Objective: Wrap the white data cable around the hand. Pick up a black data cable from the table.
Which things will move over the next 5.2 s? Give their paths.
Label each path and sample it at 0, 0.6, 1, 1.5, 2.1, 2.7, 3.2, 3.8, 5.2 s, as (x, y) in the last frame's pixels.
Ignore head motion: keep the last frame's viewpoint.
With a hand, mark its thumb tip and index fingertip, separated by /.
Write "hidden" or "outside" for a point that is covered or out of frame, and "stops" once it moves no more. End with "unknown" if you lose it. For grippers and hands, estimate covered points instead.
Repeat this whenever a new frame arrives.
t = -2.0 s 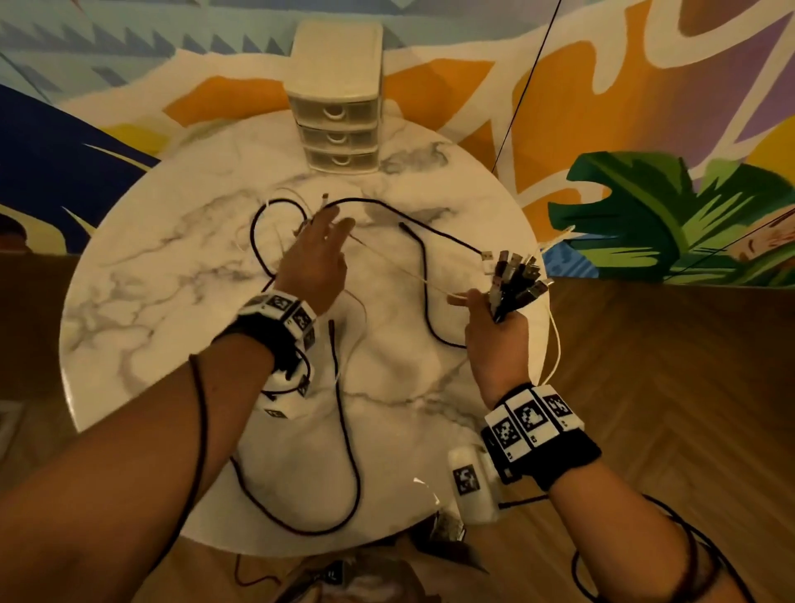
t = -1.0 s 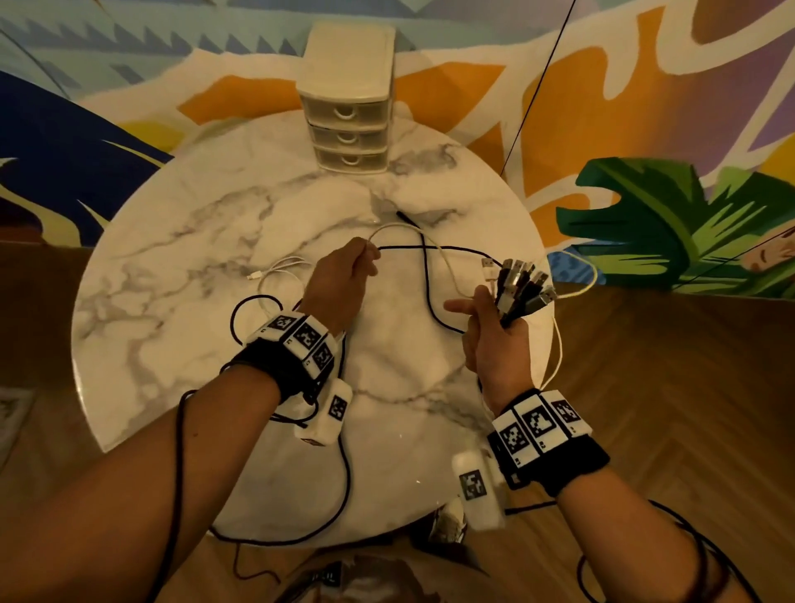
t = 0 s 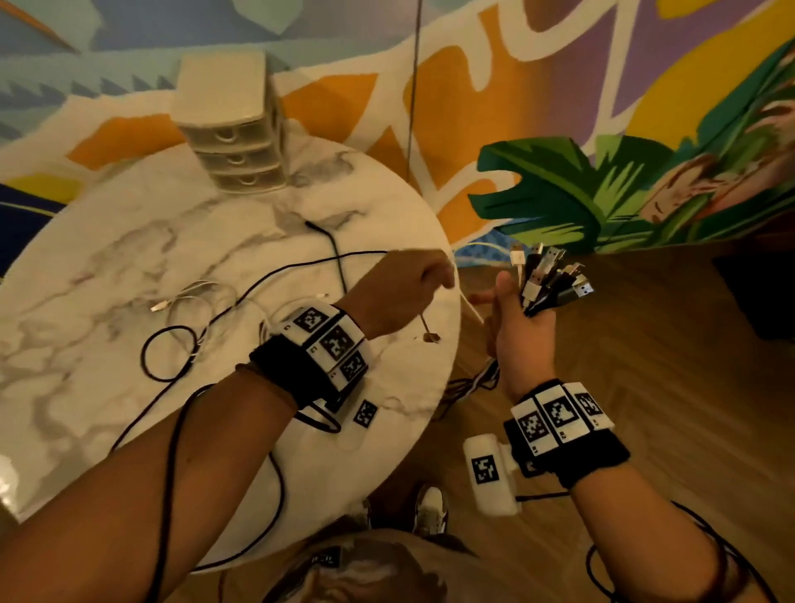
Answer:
bundle of data cables: (547, 286) (747, 373) (793, 374) outside (646, 266) (641, 260) (640, 311) (630, 287) hidden
white data cable: (470, 305) (551, 385) (609, 455) hidden hidden hidden hidden hidden hidden
left hand: (443, 263)/(447, 287) (505, 331)/(508, 358) (526, 385)/(534, 361) (751, 383)/(750, 395) (690, 277)/(658, 296) (693, 266)/(659, 275) (636, 327)/(629, 323) (530, 299)/(528, 295) (578, 296)/(565, 295)
right hand: (501, 270)/(481, 294) (696, 352)/(685, 387) (743, 353)/(721, 388) outside (523, 383)/(540, 403) (550, 392)/(558, 413) (636, 335)/(596, 293) (567, 273)/(578, 316) (487, 325)/(484, 302)

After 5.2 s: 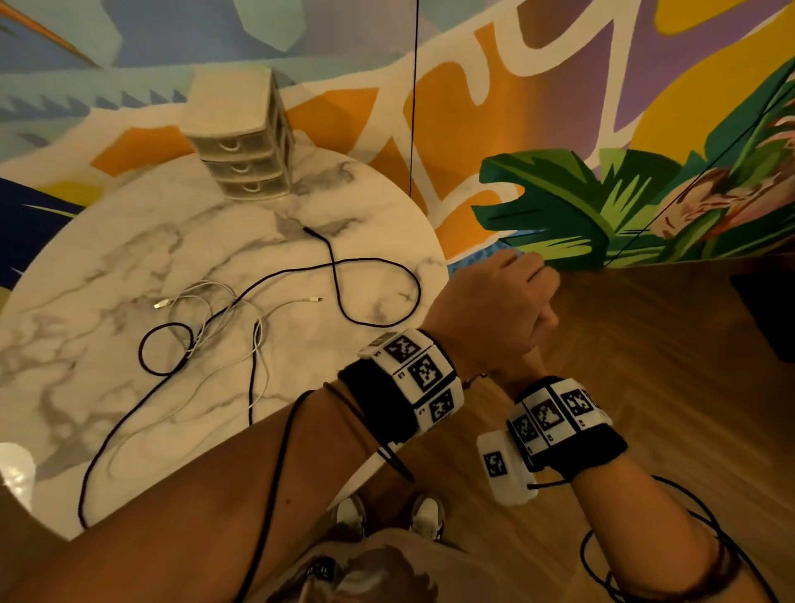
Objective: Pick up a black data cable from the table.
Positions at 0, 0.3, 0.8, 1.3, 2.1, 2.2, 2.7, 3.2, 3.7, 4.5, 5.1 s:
bundle of data cables: hidden (472, 306) (457, 342) (431, 346) (390, 367) (386, 373) (405, 368) (435, 359) (367, 377) (404, 352) (445, 302)
white data cable: (205, 311) (205, 311) (205, 311) (198, 316) (205, 347) (203, 347) (212, 358) (268, 372) (224, 316) (215, 322) (361, 215)
long black data cable: (193, 346) (193, 346) (193, 346) (193, 346) (193, 346) (193, 346) (193, 346) (199, 335) (185, 347) (185, 347) (158, 396)
left hand: (540, 301)/(532, 301) (453, 282)/(450, 265) (286, 341)/(289, 308) (351, 319)/(359, 327) (340, 335)/(349, 335) (349, 342)/(360, 346) (358, 375)/(366, 345) (235, 367)/(236, 376) (331, 421)/(317, 431) (368, 363)/(362, 372) (290, 275)/(293, 283)
right hand: (467, 331)/(466, 308) (438, 304)/(436, 318) (421, 350)/(391, 373) (401, 350)/(374, 356) (357, 360)/(343, 383) (357, 365)/(342, 391) (373, 352)/(370, 383) (404, 331)/(402, 378) (339, 377)/(324, 396) (370, 339)/(361, 373) (407, 286)/(376, 304)

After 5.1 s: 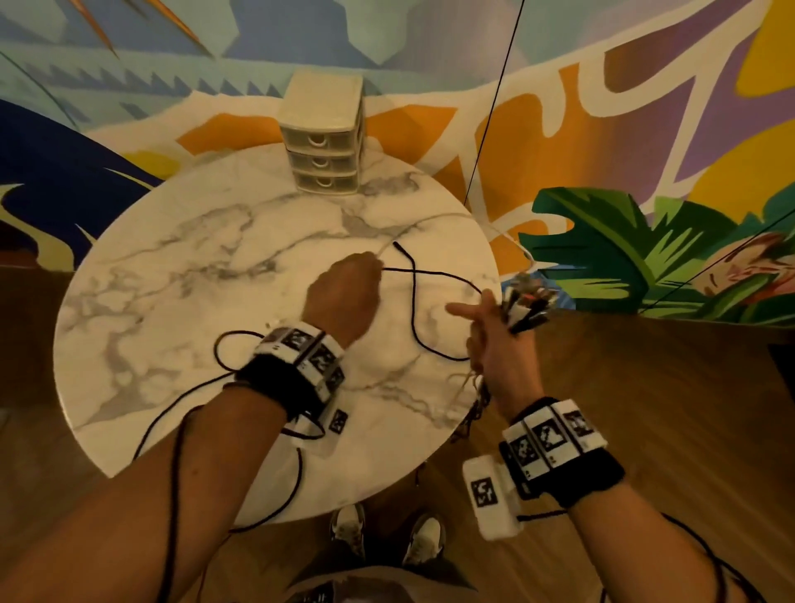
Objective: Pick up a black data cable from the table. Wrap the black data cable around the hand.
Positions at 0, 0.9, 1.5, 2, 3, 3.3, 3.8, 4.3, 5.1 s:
bundle of data cables: (524, 311) (535, 269) (520, 260) (561, 268) (570, 271) (576, 272) (574, 283) (462, 279) (553, 261)
white data cable: (447, 219) (414, 287) (448, 321) (433, 286) (436, 277) (444, 278) (494, 128) (590, 283) (462, 265)
long black data cable: (242, 354) (312, 301) (323, 322) (337, 297) (289, 302) (305, 312) (357, 241) (324, 314) (261, 296)
left hand: (376, 264)/(372, 272) (285, 293)/(279, 298) (420, 309)/(428, 269) (323, 294)/(307, 268) (371, 331)/(360, 311) (376, 323)/(365, 308) (345, 246)/(339, 256) (430, 314)/(427, 300) (324, 329)/(313, 340)
right hand: (490, 290)/(453, 303) (501, 256)/(474, 269) (483, 250)/(460, 275) (517, 253)/(505, 280) (528, 255)/(522, 287) (530, 255)/(524, 284) (536, 263)/(508, 274) (427, 281)/(425, 303) (513, 249)/(499, 256)

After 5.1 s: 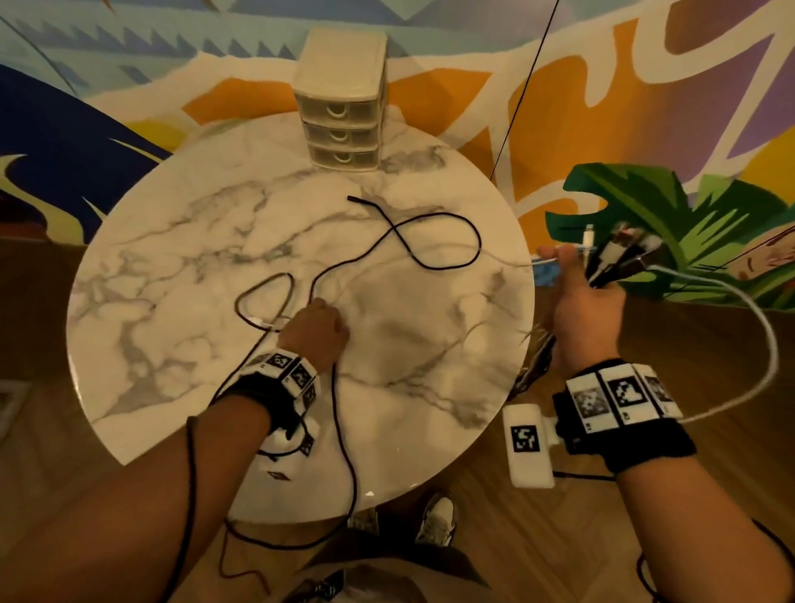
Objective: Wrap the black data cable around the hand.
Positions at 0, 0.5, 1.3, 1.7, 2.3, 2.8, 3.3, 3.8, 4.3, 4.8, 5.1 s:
bundle of data cables: (614, 261) (496, 292) (509, 283) (500, 287) (484, 294) (432, 303) (458, 306) (476, 298) (518, 283) (540, 282) (558, 284)
white data cable: (503, 260) (430, 281) (424, 298) (428, 325) (426, 348) (415, 360) (412, 373) (443, 388) (438, 335) (422, 283) (442, 315)
long black data cable: (286, 298) (287, 319) (351, 286) (350, 336) (374, 335) (374, 335) (374, 335) (374, 335) (374, 335) (357, 317) (335, 331)
left hand: (347, 323)/(334, 333) (374, 321)/(357, 324) (342, 285)/(345, 277) (344, 322)/(354, 305) (373, 300)/(371, 307) (407, 300)/(407, 309) (344, 300)/(342, 310) (439, 340)/(428, 336) (385, 396)/(376, 398) (317, 295)/(331, 291) (312, 322)/(311, 315)
right hand: (567, 245)/(549, 252) (449, 291)/(437, 314) (476, 297)/(459, 303) (470, 303)/(455, 312) (459, 313)/(447, 323) (409, 312)/(405, 325) (428, 318)/(420, 326) (443, 306)/(435, 316) (479, 278)/(464, 287) (498, 273)/(486, 280) (521, 276)/(516, 278)

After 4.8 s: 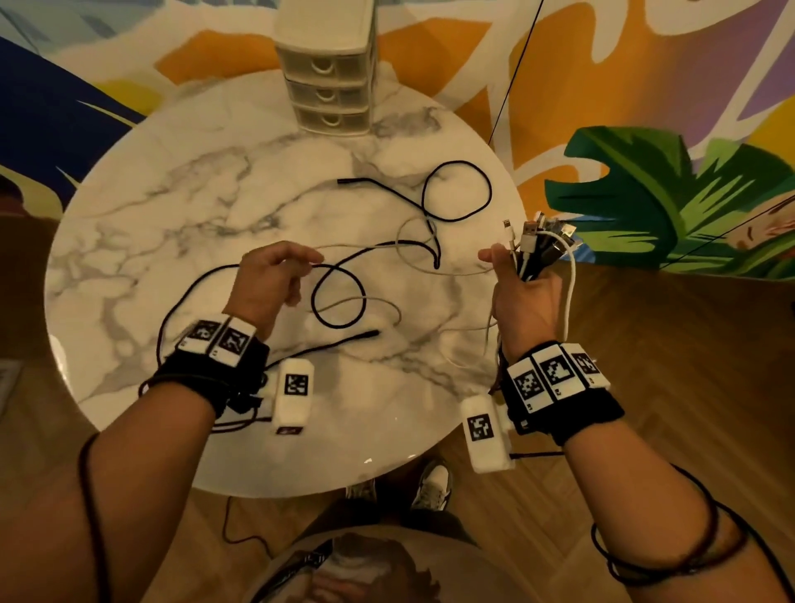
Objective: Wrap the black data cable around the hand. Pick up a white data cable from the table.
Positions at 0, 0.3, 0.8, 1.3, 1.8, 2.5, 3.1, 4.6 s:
bundle of data cables: (540, 252) (559, 255) (438, 282) (452, 273) (495, 268) (609, 249) (558, 272) (681, 311)
white data cable: (416, 255) (437, 289) (418, 227) (378, 222) (438, 274) (458, 275) (455, 292) (592, 380)
long black data cable: (342, 292) (320, 307) (368, 257) (390, 265) (396, 307) stops
left hand: (305, 269)/(320, 264) (302, 297)/(300, 290) (355, 251)/(363, 289) (248, 175)/(236, 204) (413, 289)/(416, 260) (374, 285)/(371, 294) (378, 251)/(360, 271) (490, 422)/(464, 409)
right hand: (496, 243)/(484, 252) (520, 246)/(515, 248) (408, 290)/(406, 301) (437, 288)/(431, 304) (463, 270)/(450, 283) (561, 237)/(534, 268) (522, 263)/(500, 280) (633, 302)/(626, 333)

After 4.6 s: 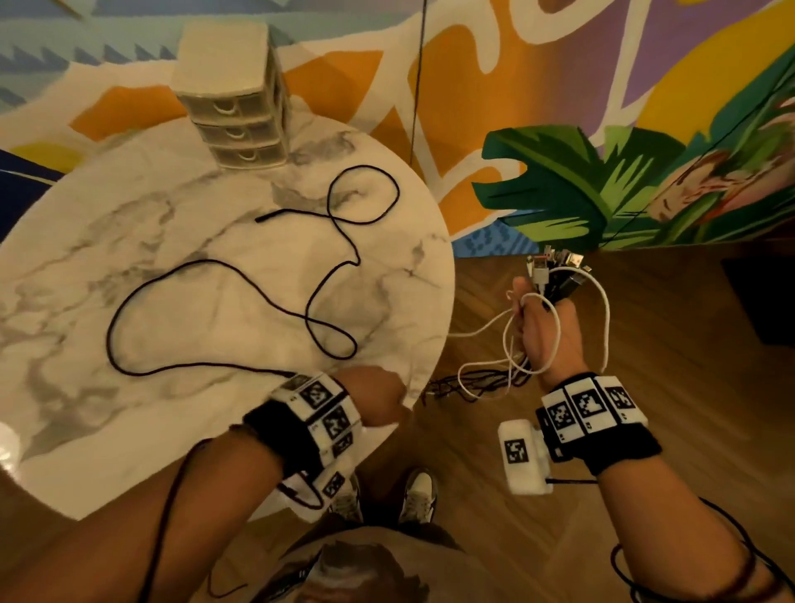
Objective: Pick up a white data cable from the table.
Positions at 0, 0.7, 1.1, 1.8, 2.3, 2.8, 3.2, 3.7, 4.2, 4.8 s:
bundle of data cables: (555, 279) (686, 366) (675, 370) (692, 383) (668, 402) (674, 408) (666, 382) (706, 379) (738, 399) (727, 380)
white data cable: (497, 354) (568, 391) (617, 446) (569, 378) (575, 360) (561, 363) (612, 416) (567, 383) (611, 282) (528, 407)
left hand: (415, 411)/(395, 405) (483, 352)/(479, 348) (583, 433)/(598, 434) (479, 313)/(448, 333) (526, 259)/(533, 293) (480, 332)/(495, 313) (612, 432)/(616, 407) (516, 365)/(504, 384) (472, 255)/(480, 269) (487, 328)/(486, 308)
right hand: (518, 278)/(515, 306) (645, 361)/(627, 390) (634, 368)/(623, 397) (660, 383)/(651, 415) (641, 412)/(636, 433) (643, 413)/(636, 436) (633, 385)/(621, 407) (675, 385)/(676, 418) (709, 404)/(710, 433) (703, 391)/(705, 413)

